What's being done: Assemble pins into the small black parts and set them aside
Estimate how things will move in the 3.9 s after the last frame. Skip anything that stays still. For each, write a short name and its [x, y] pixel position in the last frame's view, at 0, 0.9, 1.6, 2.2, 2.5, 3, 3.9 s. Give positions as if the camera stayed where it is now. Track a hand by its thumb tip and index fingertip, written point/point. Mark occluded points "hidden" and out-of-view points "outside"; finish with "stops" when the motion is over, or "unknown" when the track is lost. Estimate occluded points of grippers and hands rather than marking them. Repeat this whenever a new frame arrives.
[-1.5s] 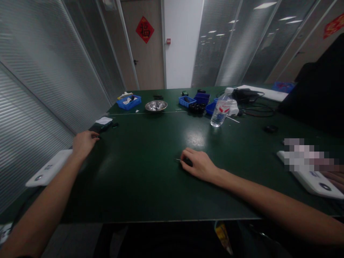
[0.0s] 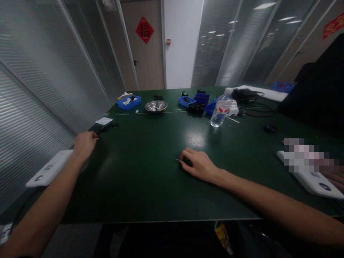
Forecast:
small black plastic part: hidden hidden hidden [130, 142] [170, 165] [174, 165] [174, 166]
left hand: [98, 138]/[97, 138] [98, 137]/[96, 139] [99, 138]/[96, 139] [129, 143]/[131, 144] [163, 171]/[167, 169] [165, 172]/[169, 170] [168, 171]/[176, 166]

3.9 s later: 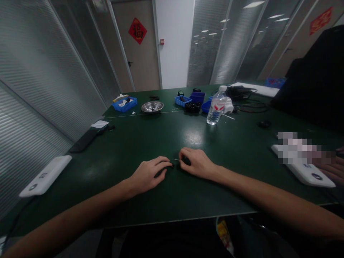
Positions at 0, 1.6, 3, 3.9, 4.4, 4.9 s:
thin metal pin: [177, 160] hidden [173, 168] [172, 169] [172, 174] [172, 170]
small black plastic part: [172, 166] [167, 167] [166, 169] [169, 171] [171, 175] [171, 172]
left hand: [166, 172]/[174, 165] [164, 171]/[169, 165] [166, 173]/[169, 168] [165, 175]/[172, 167] [167, 178]/[174, 173] [167, 174]/[173, 168]

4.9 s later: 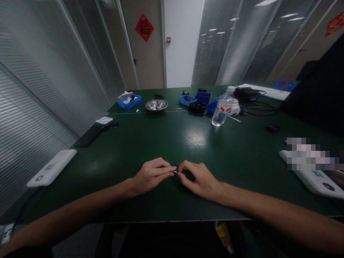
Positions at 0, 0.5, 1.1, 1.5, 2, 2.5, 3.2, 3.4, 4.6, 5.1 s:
thin metal pin: [176, 172] [176, 170] [177, 168] [177, 168] [178, 163] stops
small black plastic part: [175, 173] [176, 173] [175, 170] [173, 170] [172, 171] [172, 171] [162, 165] hidden hidden hidden
left hand: [170, 176]/[177, 170] [173, 175]/[179, 171] [169, 165]/[173, 165] [166, 164]/[169, 163] [158, 159]/[165, 152] [166, 168]/[173, 161] [162, 170]/[169, 166] [160, 168]/[169, 166] [98, 141]/[98, 139] [98, 140]/[98, 138]
right hand: [180, 176]/[179, 174] [181, 174]/[179, 171] [182, 172]/[181, 170] [181, 172]/[180, 169] [183, 166]/[183, 164] stops

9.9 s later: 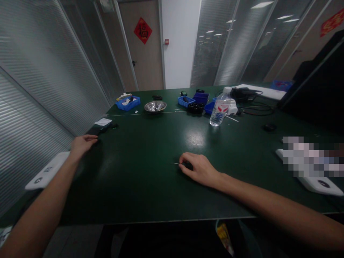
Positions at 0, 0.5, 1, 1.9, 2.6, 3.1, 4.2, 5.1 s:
small black plastic part: hidden hidden hidden hidden hidden hidden [137, 145] [170, 164]
left hand: [97, 140]/[96, 138] [98, 139]/[97, 138] [100, 138]/[98, 138] [100, 138]/[98, 139] [101, 140]/[98, 138] [101, 140]/[98, 139] [135, 147]/[136, 144] [173, 167]/[175, 164]

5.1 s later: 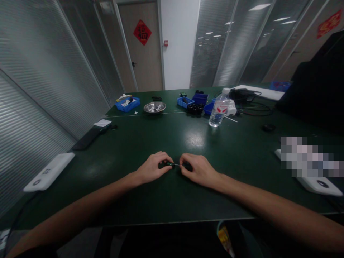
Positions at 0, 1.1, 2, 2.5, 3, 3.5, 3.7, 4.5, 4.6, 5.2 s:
small black plastic part: [169, 165] [174, 166] [176, 170] [175, 169] [174, 168] [173, 168] [174, 168] [174, 168] [174, 168] [164, 162]
left hand: [172, 168]/[174, 165] [172, 169]/[179, 164] [174, 172]/[181, 166] [175, 171]/[179, 167] [170, 162]/[173, 158] [163, 154]/[167, 148] [151, 144]/[158, 138] [168, 169]/[177, 161] [172, 174]/[178, 161] [166, 164]/[168, 162]

